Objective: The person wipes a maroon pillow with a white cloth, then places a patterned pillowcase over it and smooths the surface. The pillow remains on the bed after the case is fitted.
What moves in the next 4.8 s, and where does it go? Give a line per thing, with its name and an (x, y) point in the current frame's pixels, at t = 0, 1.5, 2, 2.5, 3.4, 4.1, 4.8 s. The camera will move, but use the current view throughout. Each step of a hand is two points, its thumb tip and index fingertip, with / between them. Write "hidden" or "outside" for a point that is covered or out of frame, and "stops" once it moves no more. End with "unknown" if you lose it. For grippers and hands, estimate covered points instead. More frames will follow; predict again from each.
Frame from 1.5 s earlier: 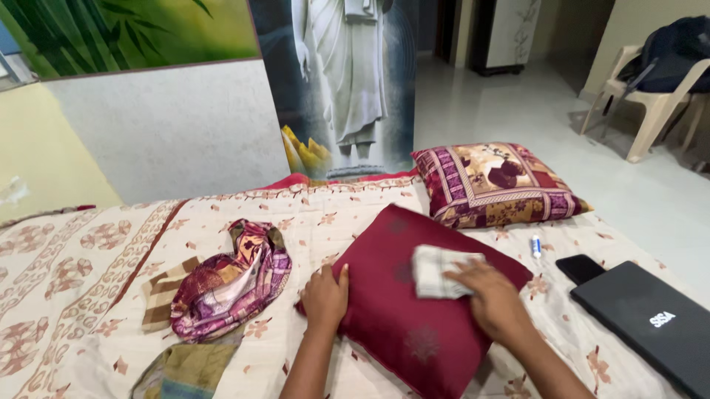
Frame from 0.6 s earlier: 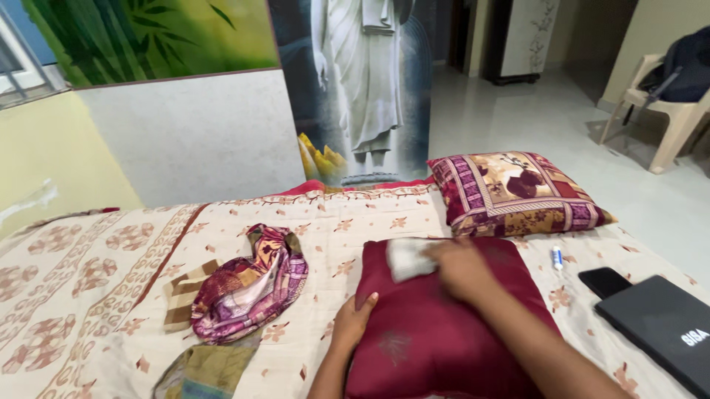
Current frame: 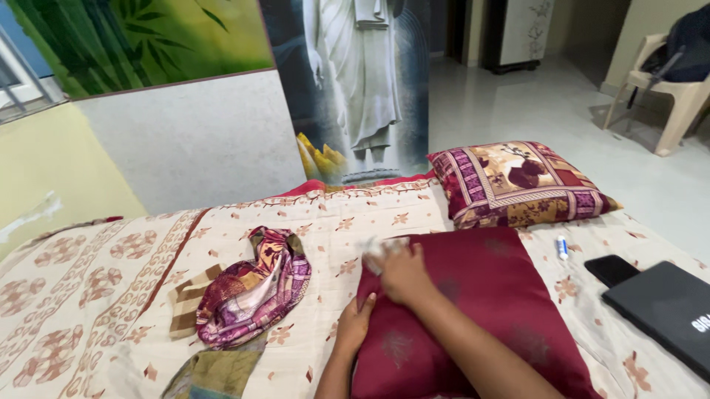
maroon pillow: (466, 314) (426, 292) (436, 286) (373, 219) (417, 305) (412, 307) (425, 306)
white striped cloth: (380, 254) (426, 298) (530, 295) (530, 297) (436, 242) (450, 222) (379, 266)
left hand: (373, 295)/(373, 297) (352, 292)/(334, 290) (450, 343)/(451, 286) (305, 225)/(311, 224) (354, 289)/(351, 288) (357, 296)/(354, 288) (356, 297)/(356, 291)
right hand: (383, 275)/(368, 252) (459, 327)/(437, 293) (528, 301)/(534, 306) (557, 299)/(534, 302) (441, 270)/(434, 246) (451, 239)/(448, 226) (406, 283)/(382, 268)

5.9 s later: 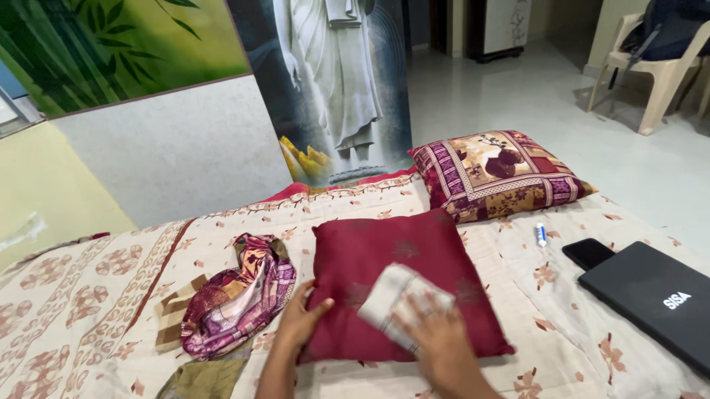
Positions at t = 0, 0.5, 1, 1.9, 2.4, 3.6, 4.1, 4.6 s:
maroon pillow: (399, 286) (386, 285) (395, 287) (347, 213) (409, 296) (396, 302) (413, 298) (410, 300)
white striped cloth: (402, 303) (465, 266) (433, 315) (517, 278) (498, 256) (381, 239) (325, 248) (375, 253)
left hand: (331, 302)/(317, 282) (322, 296)/(312, 276) (374, 251)/(371, 237) (283, 252)/(286, 244) (312, 304)/(325, 305) (338, 298)/(333, 290) stops
right hand: (424, 340)/(397, 311) (472, 295)/(474, 273) (441, 356)/(439, 317) (521, 278)/(539, 266) (502, 261)/(501, 263) (407, 233)/(391, 226) (337, 259)/(323, 243) (406, 263)/(376, 248)

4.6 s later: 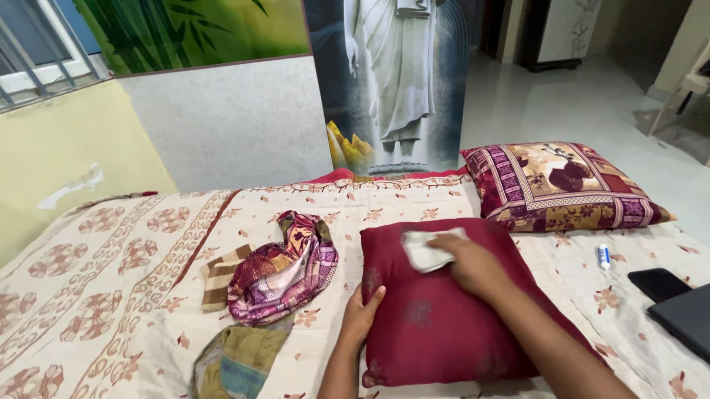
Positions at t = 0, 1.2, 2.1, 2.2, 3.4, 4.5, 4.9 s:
maroon pillow: (457, 301) (464, 298) (436, 280) (436, 278) (432, 281) (428, 293) (438, 293)
white striped cloth: (430, 248) (470, 321) (476, 315) (499, 293) (525, 257) (488, 254) (476, 252)
left hand: (382, 288)/(380, 280) (403, 336)/(385, 298) (397, 297)/(365, 289) (398, 299)/(366, 288) (398, 300)/(364, 286) (454, 298)/(446, 273) (368, 274)/(343, 279)
right hand: (463, 263)/(432, 243) (495, 355)/(467, 314) (496, 331)/(491, 299) (521, 312)/(518, 293) (515, 257)/(530, 268) (486, 280)/(475, 251) (505, 272)/(475, 249)

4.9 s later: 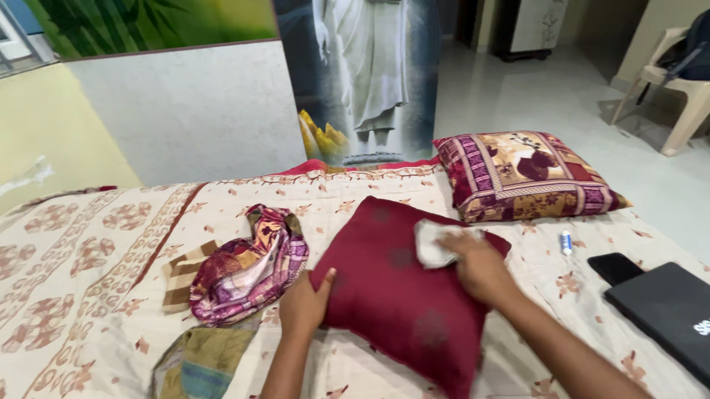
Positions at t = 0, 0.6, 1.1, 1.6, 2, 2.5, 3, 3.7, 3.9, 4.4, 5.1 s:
maroon pillow: (405, 286) (444, 308) (443, 307) (451, 299) (440, 295) (426, 268) (422, 265) (424, 259) (426, 262) (404, 209) (436, 289)
white striped cloth: (442, 243) (352, 265) (435, 218) (341, 266) (488, 239) (452, 224) (434, 289) (504, 294) (553, 277) (533, 301) (540, 225)
left hand: (334, 270)/(309, 276) (341, 276)/(341, 289) (357, 287)/(353, 283) (358, 287)/(365, 292) (362, 316)/(355, 299) (372, 279)/(354, 265) (368, 281)/(351, 267) (400, 286)/(376, 252) (464, 333)/(456, 274) (361, 209)/(361, 206) (344, 266)/(359, 272)
right hand: (469, 261)/(440, 240) (377, 278)/(350, 269) (427, 225)/(432, 216) (373, 272)/(344, 267) (508, 260)/(497, 240) (467, 248)/(458, 232) (462, 315)/(436, 288) (525, 312)/(521, 286) (539, 295)/(545, 285) (541, 294)/(537, 308) (543, 257)/(539, 235)

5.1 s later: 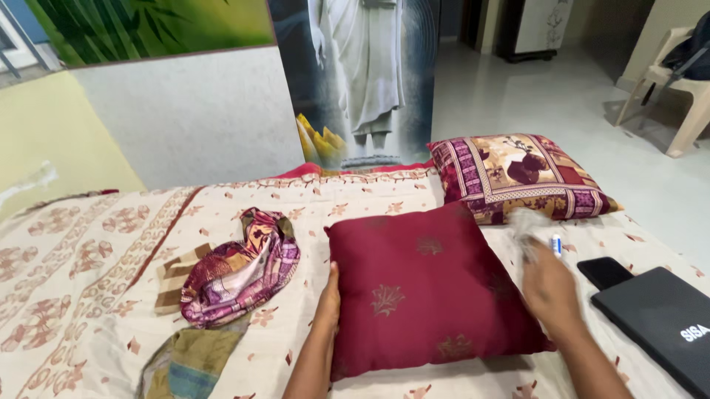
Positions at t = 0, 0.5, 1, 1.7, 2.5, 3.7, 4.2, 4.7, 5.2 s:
maroon pillow: (427, 290) (423, 286) (413, 290) (435, 287) (427, 287) (422, 292) (425, 287) (417, 284) (383, 245)
white striped cloth: (526, 227) (370, 271) (439, 206) (324, 260) (344, 249) (473, 272) (351, 332) (508, 288) (402, 306)
left hand: (335, 266)/(351, 273) (353, 279)/(346, 264) (357, 283)/(346, 265) (353, 286)/(353, 273) (346, 287)/(348, 273) (358, 325)/(355, 306) (342, 309)/(348, 297) (350, 329)/(344, 307) (357, 284)/(337, 282)
right hand: (528, 260)/(525, 237) (395, 282)/(366, 268) (428, 217)/(435, 213) (338, 247)/(332, 241) (359, 255)/(341, 250) (500, 303)/(481, 268) (376, 355)/(353, 328) (516, 323)/(518, 296) (404, 340)/(401, 314)

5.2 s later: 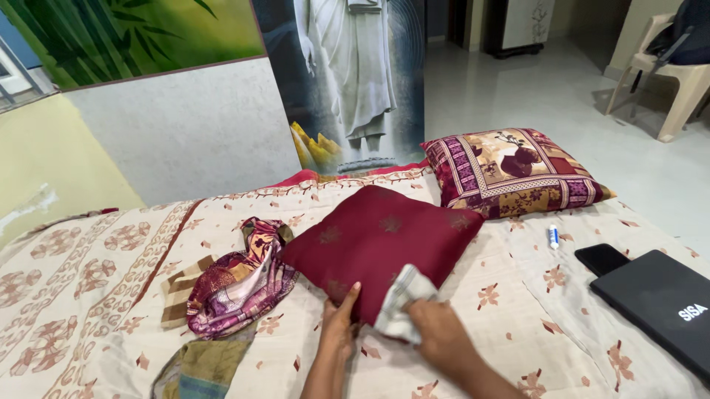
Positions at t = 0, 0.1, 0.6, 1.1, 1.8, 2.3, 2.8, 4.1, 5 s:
maroon pillow: (383, 244) (379, 243) (397, 268) (392, 291) (391, 295) (404, 286) (387, 291) (392, 247) (383, 278)
white striped cloth: (405, 303) (422, 284) (426, 305) (481, 243) (375, 236) (295, 270) (428, 226) (488, 269) (417, 269)
left hand: (359, 284)/(340, 283) (370, 278)/(350, 277) (359, 290)/(347, 273) (320, 280)/(316, 282) (325, 287)/(312, 271) (323, 288)/(320, 277) (322, 288)/(313, 275) (439, 316)/(436, 271) (323, 256)/(297, 252)
right hand: (409, 336)/(404, 310) (430, 314)/(423, 291) (447, 327)/(437, 302) (486, 262)/(485, 238) (400, 253)/(371, 233) (309, 295)/(283, 279) (445, 245)/(432, 220) (491, 269)/(487, 261) (423, 309)/(405, 267)

